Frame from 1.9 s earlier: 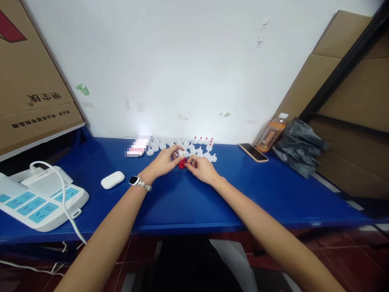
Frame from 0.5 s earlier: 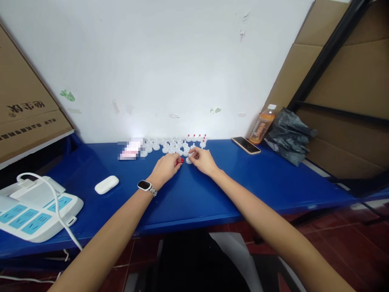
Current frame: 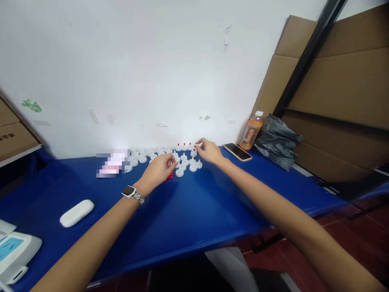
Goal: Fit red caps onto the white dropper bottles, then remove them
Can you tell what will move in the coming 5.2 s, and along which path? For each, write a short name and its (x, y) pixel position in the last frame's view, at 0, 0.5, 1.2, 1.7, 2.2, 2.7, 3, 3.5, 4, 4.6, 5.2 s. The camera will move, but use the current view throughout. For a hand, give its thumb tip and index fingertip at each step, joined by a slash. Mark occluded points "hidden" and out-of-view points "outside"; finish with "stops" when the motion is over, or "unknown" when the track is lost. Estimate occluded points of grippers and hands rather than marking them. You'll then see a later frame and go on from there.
white dropper top: (194, 152) (187, 150) (176, 172) (142, 158) (160, 166) (187, 168) (184, 174) hidden hidden hidden hidden
white dropper top: (192, 155) (192, 155) (192, 155) (192, 155) (192, 155) (192, 155) (192, 155) (197, 150) (194, 148) (175, 163) (177, 166)
small red cap: (196, 146) (188, 145) (180, 170) (183, 158) hidden hidden hidden hidden hidden hidden hidden
small red cap: hidden hidden hidden hidden hidden hidden hidden (197, 145) (195, 143) (178, 158) (180, 159)
left hand: (178, 164)/(174, 167) (177, 162)/(174, 158) (176, 177)/(180, 168) (146, 153)/(157, 160) (163, 171)/(162, 164) (172, 174)/(170, 167) (173, 174)/(172, 172) (183, 161)/(183, 162) (178, 161)/(178, 163) (179, 167)/(178, 157) (180, 170)/(180, 164)
right hand: (196, 148)/(196, 146) (189, 148)/(189, 150) (178, 162)/(185, 175) (179, 161)/(184, 172) (166, 163)/(168, 168) (186, 167)/(186, 168) (186, 172)/(183, 172) (196, 151)/(195, 145) (194, 147)/(193, 143) (178, 157)/(179, 159) (179, 157)/(180, 169)

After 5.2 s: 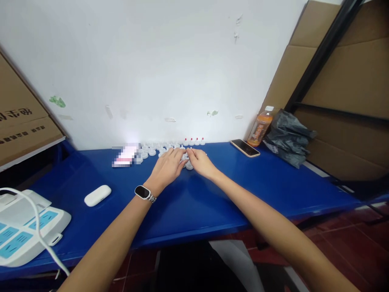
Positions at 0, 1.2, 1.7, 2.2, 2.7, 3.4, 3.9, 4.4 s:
white dropper top: (185, 157) (168, 156) (188, 168) (189, 161) (188, 150) hidden hidden hidden
white dropper top: (185, 143) (185, 143) (185, 143) (185, 143) (185, 143) (186, 140) (179, 157) (182, 159)
small red cap: (187, 152) (175, 170) hidden hidden hidden hidden hidden hidden
small red cap: (185, 139) (185, 139) (185, 139) (185, 139) (185, 139) (187, 135) (183, 154) (186, 158)
left hand: (187, 161)/(187, 156) (174, 158)/(174, 149) (183, 168)/(184, 159) (183, 166)/(182, 164) (182, 161)/(182, 163) (179, 155)/(179, 158) (184, 162)/(182, 154) (185, 165)/(187, 156)
right hand: (186, 149)/(187, 160) (176, 170)/(178, 168) (188, 166)/(190, 167) (190, 159)/(190, 159) (188, 149)/(189, 147) (187, 138)/(187, 138) (182, 152)/(186, 156) (184, 151)/(188, 162)

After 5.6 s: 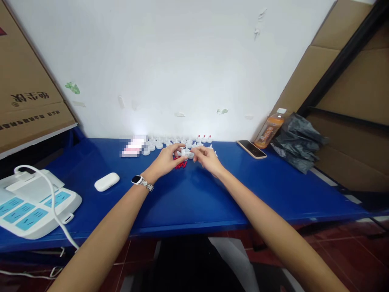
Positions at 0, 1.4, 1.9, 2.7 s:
white dropper top: (187, 153) (198, 159) hidden hidden
white dropper top: (199, 140) (199, 137) (192, 155) (194, 151)
small red cap: (199, 135) (200, 131) (195, 150) (198, 147)
left hand: (188, 158)/(186, 147) (189, 155)/(188, 157) (195, 159)/(197, 152) (196, 149)/(194, 159)
right hand: (191, 149)/(190, 154) (199, 134)/(198, 134) (194, 150)/(197, 158) (198, 145)/(195, 158)

